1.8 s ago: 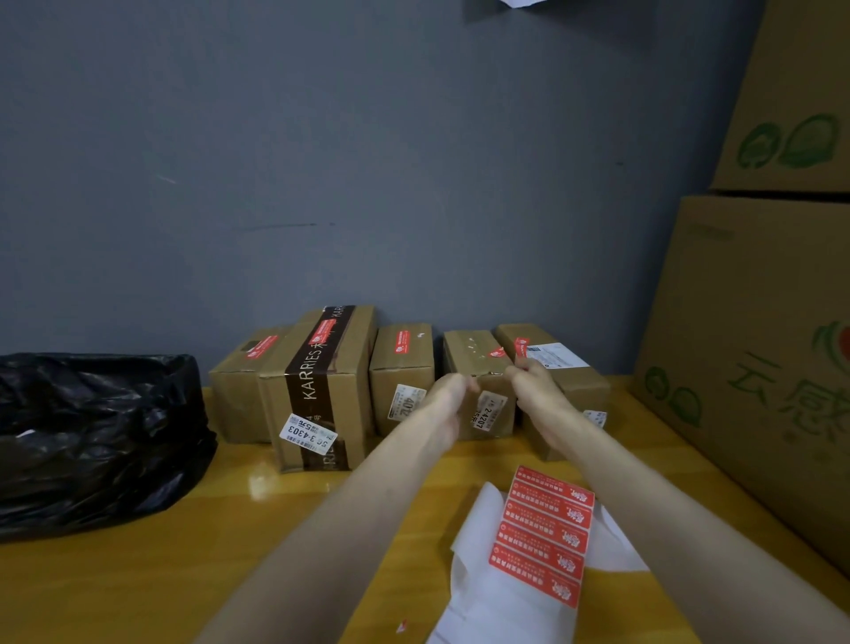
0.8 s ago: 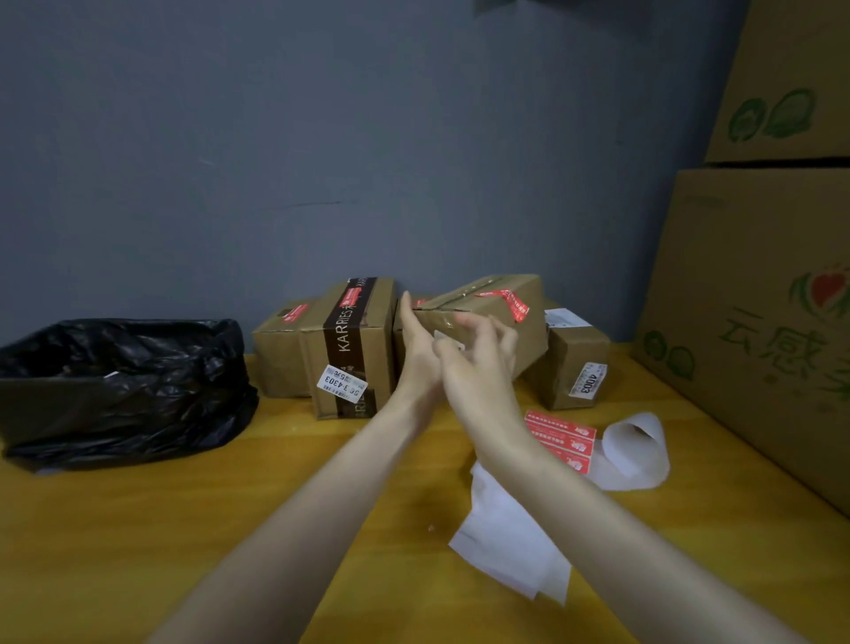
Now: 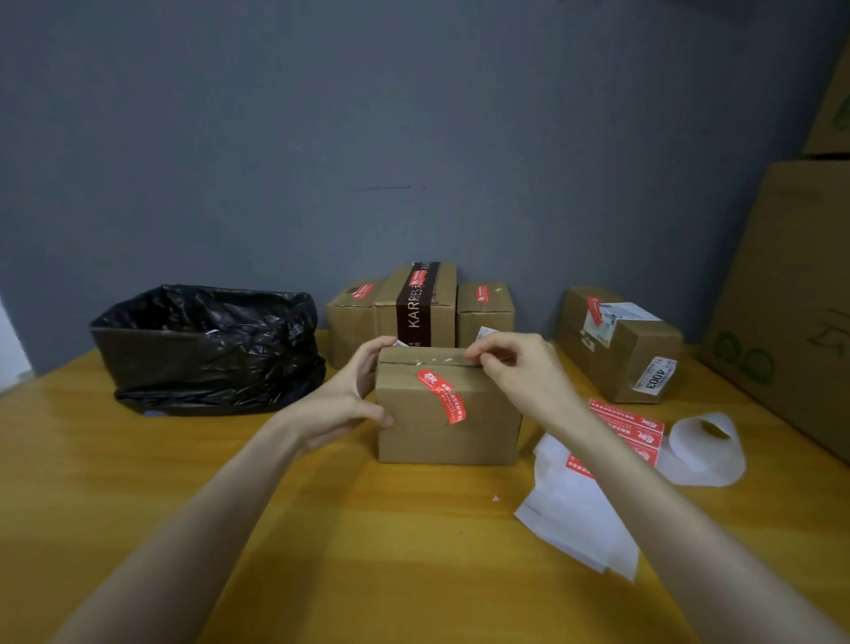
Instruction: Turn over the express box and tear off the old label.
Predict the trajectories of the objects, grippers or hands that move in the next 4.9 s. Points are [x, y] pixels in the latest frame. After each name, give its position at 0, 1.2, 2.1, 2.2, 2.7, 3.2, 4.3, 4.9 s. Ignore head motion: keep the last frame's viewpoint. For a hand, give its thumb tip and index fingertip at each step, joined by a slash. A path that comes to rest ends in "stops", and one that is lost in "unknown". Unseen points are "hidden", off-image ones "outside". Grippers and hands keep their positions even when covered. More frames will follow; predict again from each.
curved old red label: [445, 394] [445, 393] [447, 393] [446, 394] [446, 392] [447, 391] [470, 328] [465, 312]
left hand: [397, 427]/[408, 340] [420, 356]/[426, 344] [420, 356]/[424, 341] [421, 355]/[424, 341] [435, 363]/[423, 335] [432, 361]/[424, 339] [437, 327]/[428, 306] [446, 317]/[466, 304]
right hand: [481, 350]/[461, 351] [417, 365]/[415, 370] [433, 359]/[430, 361] [434, 358]/[433, 360] [432, 374]/[436, 364] [439, 374]/[443, 363] [477, 319]/[484, 300] [474, 300]/[481, 289]

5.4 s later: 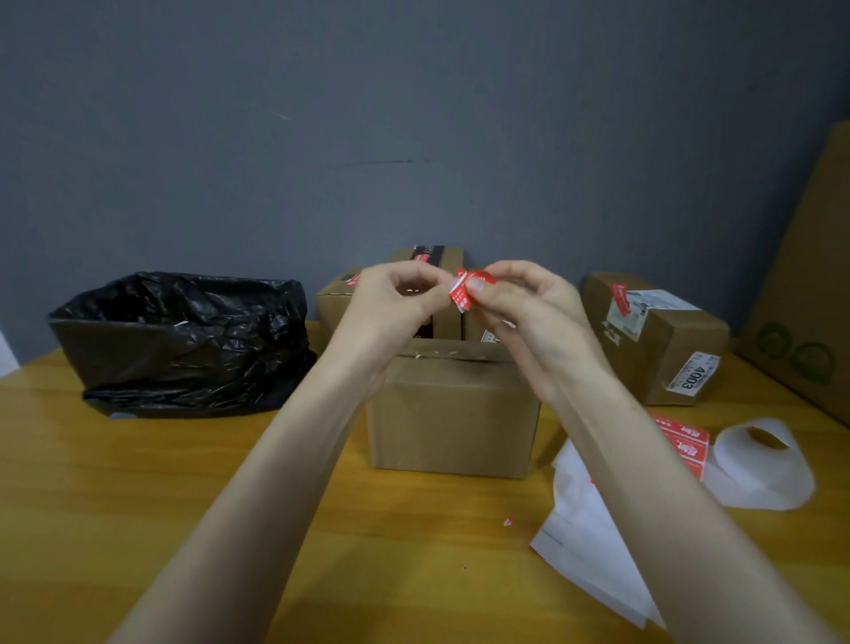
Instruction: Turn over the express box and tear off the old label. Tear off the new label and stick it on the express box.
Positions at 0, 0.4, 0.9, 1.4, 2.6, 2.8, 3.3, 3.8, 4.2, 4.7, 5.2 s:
curved old red label: [467, 288] [465, 295] [449, 298] [386, 295] hidden hidden hidden hidden hidden hidden hidden
white backing sheet with red labels: [608, 511] [608, 511] [608, 511] [608, 511] [608, 511] [608, 511] [608, 511] [608, 511] [608, 511] [650, 506] [656, 520]
new red rectangular label: [597, 487] [597, 487] [597, 487] [597, 487] [597, 487] [597, 487] [597, 487] [597, 487] [597, 487] [597, 487] [672, 519]
left hand: [460, 282]/[465, 289] [471, 295]/[477, 279] [453, 300]/[455, 292] [384, 297]/[380, 278] [155, 301]/[183, 300] [172, 277]/[191, 268] [398, 303]/[420, 301] [417, 337]/[408, 324] [417, 337]/[404, 324] [605, 388]/[619, 383] [641, 442]/[619, 403]
right hand: [467, 285]/[480, 272] [465, 277]/[493, 262] [448, 279]/[452, 289] [402, 284]/[394, 282] [229, 298]/[213, 286] [235, 284]/[217, 271] [431, 262]/[398, 249] [516, 348]/[516, 340] [519, 338]/[512, 349] [655, 420]/[658, 402] [640, 456]/[628, 412]

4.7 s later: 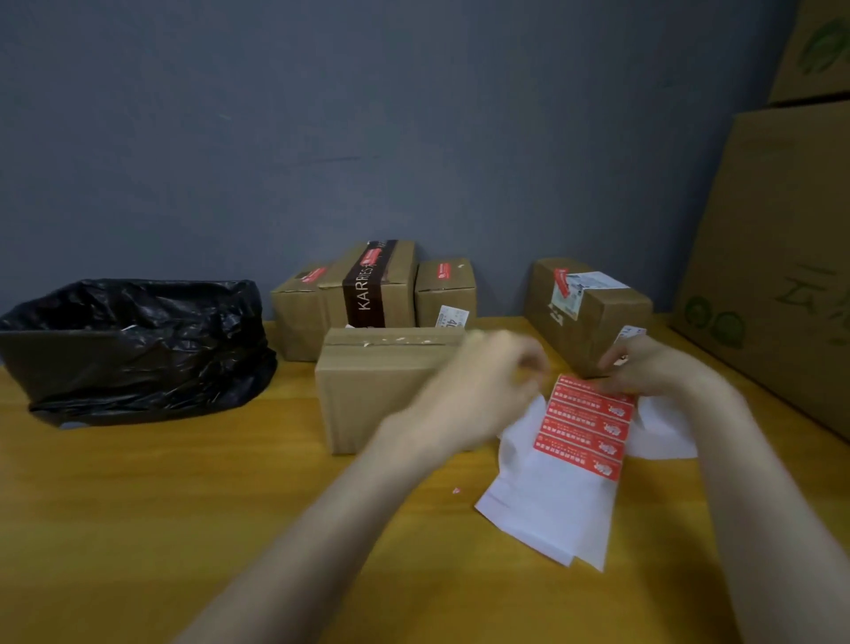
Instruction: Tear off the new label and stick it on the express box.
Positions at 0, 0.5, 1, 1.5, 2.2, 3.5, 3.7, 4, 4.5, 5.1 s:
white backing sheet with red labels: [576, 462] [572, 472] [606, 349] [530, 346] [500, 359] [511, 381] stops
new red rectangular label: [578, 457] [571, 467] [610, 334] [526, 287] [503, 287] [586, 241] [514, 240] [483, 245] [422, 290] [389, 255]
left hand: [533, 360]/[547, 356] [572, 408]/[555, 375] [582, 334]/[568, 303] [502, 287]/[501, 284] [498, 291]/[504, 288] [550, 323]/[554, 307] [500, 234]/[520, 252] [461, 240]/[469, 247] [386, 283]/[388, 289] [346, 260]/[356, 257]
right hand: [589, 389]/[593, 373] [577, 422]/[569, 385] [607, 245]/[615, 235] [521, 264]/[517, 260] [505, 277]/[493, 278] [614, 224]/[605, 227] [532, 229]/[531, 243] [465, 258]/[465, 260] [452, 275]/[456, 274] [425, 246]/[411, 261]

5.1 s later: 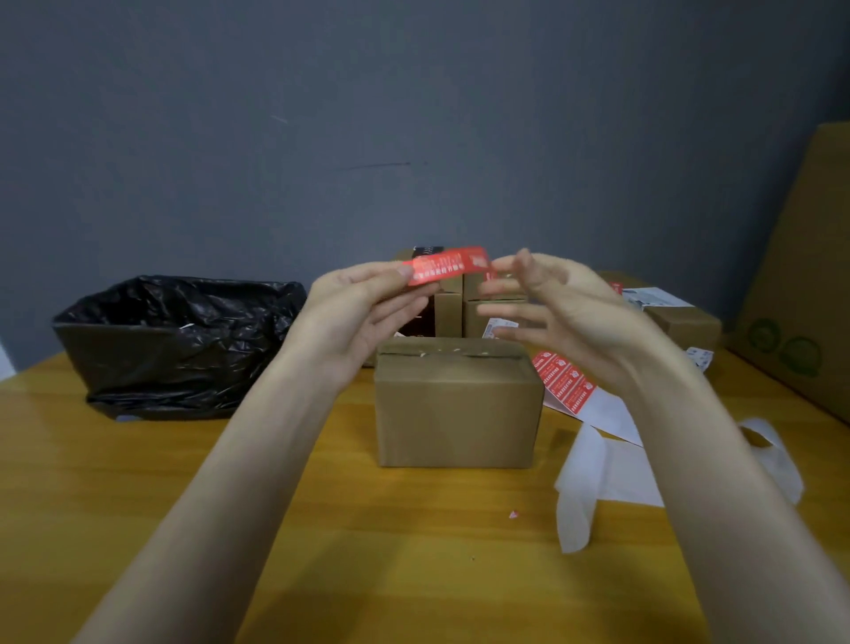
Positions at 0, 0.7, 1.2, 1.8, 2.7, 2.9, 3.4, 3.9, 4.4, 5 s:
new red rectangular label: [449, 264] [482, 256] [488, 243] [471, 300] [494, 274] [481, 283] [461, 252] [460, 284] [458, 324] [456, 338]
left hand: [412, 268]/[422, 265] [481, 302]/[496, 263] [455, 295]/[491, 271] [461, 278]/[447, 288] [411, 240]/[433, 271] [457, 269]/[436, 262] [423, 252]/[423, 216] [427, 283]/[421, 282] [427, 315]/[422, 316] [428, 322]/[414, 321]
right hand: [508, 258]/[479, 272] [480, 274]/[473, 283] [499, 272]/[502, 282] [487, 292]/[513, 303] [516, 272]/[534, 288] [504, 280]/[523, 290] [481, 253]/[510, 260] [491, 271]/[501, 278] [485, 313]/[497, 320] [487, 324]/[510, 303]

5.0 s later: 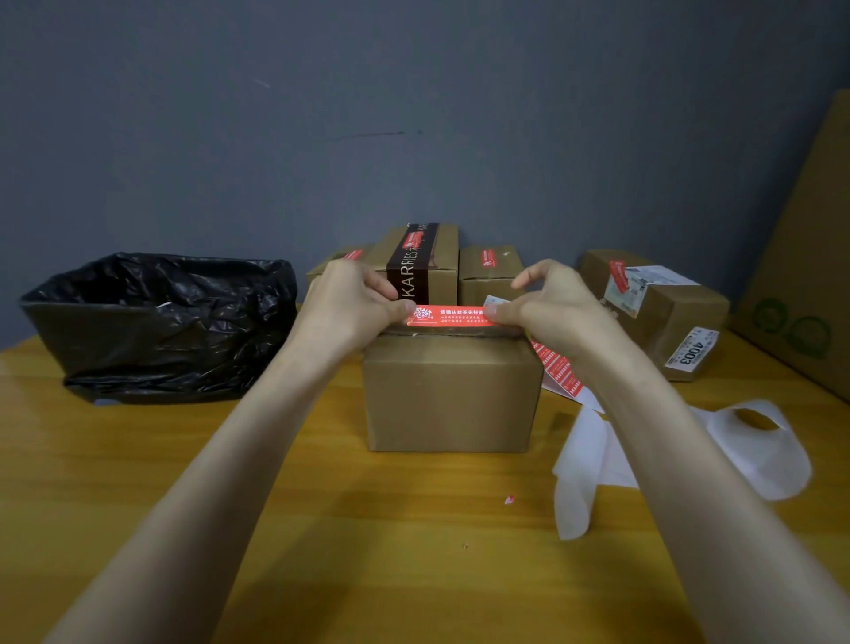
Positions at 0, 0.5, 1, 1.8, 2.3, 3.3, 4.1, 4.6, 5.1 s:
small brown cardboard express box: [452, 385] [452, 385] [452, 385] [452, 385] [452, 385] [452, 385] [452, 385] [452, 385] [456, 360]
new red rectangular label: [450, 316] [449, 324] [447, 325] [449, 329] [448, 332] [447, 331] [449, 331] [449, 331] [437, 305]
left hand: [420, 300]/[404, 299] [422, 311]/[408, 305] [419, 309]/[393, 287] [412, 311]/[392, 284] [410, 313]/[400, 291] [373, 306]/[423, 313] [351, 319]/[416, 322] [348, 318]/[407, 319] [436, 382]/[428, 270]
right hand: [483, 302]/[508, 279] [478, 310]/[495, 287] [476, 312]/[496, 288] [479, 315]/[494, 283] [479, 319]/[493, 287] [504, 310]/[453, 314] [543, 320]/[486, 330] [553, 320]/[496, 328] [573, 278]/[539, 281]

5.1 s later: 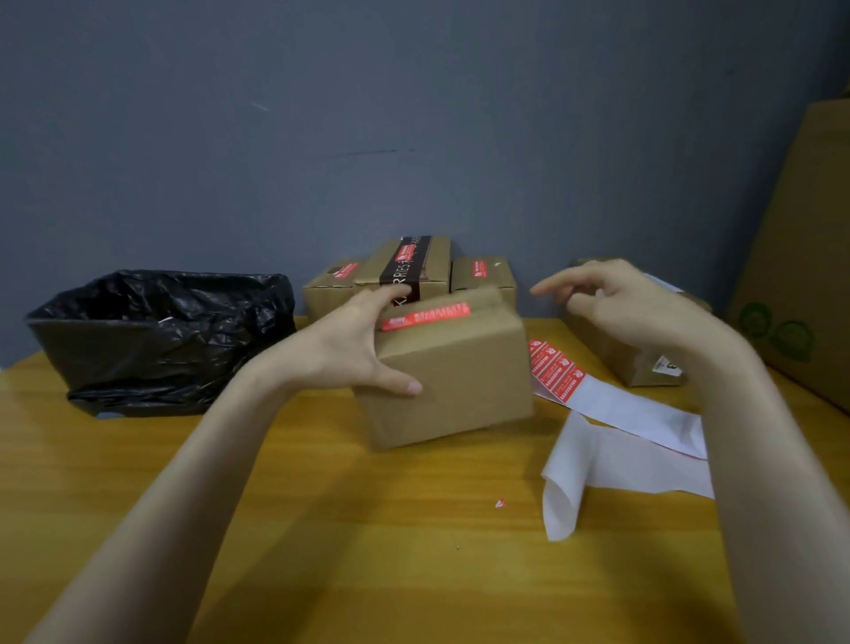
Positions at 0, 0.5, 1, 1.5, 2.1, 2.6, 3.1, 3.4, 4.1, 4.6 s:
small brown cardboard express box: [445, 368] [457, 305] [427, 306] [382, 351] [405, 349] [400, 350] [405, 347] [401, 348] [370, 317] [372, 322]
short old red label: hidden [509, 253] [446, 258] [430, 306] [444, 316] [442, 319] [446, 316] [445, 320] [437, 305] [437, 308]
left hand: [426, 390]/[418, 282] [429, 343]/[375, 237] [405, 277]/[400, 292] [384, 259]/[399, 281] [400, 256]/[403, 277] [401, 257]/[399, 279] [402, 254]/[400, 276] [400, 251]/[398, 272] [409, 231]/[323, 190] [401, 231]/[330, 211]
right hand: [556, 288]/[524, 291] [475, 345]/[483, 239] [414, 346]/[461, 245] [448, 263]/[445, 255] [435, 288]/[438, 289] [434, 292]/[438, 294] [432, 288]/[435, 293] [432, 290]/[436, 301] [432, 273]/[437, 316] [436, 288]/[428, 304]

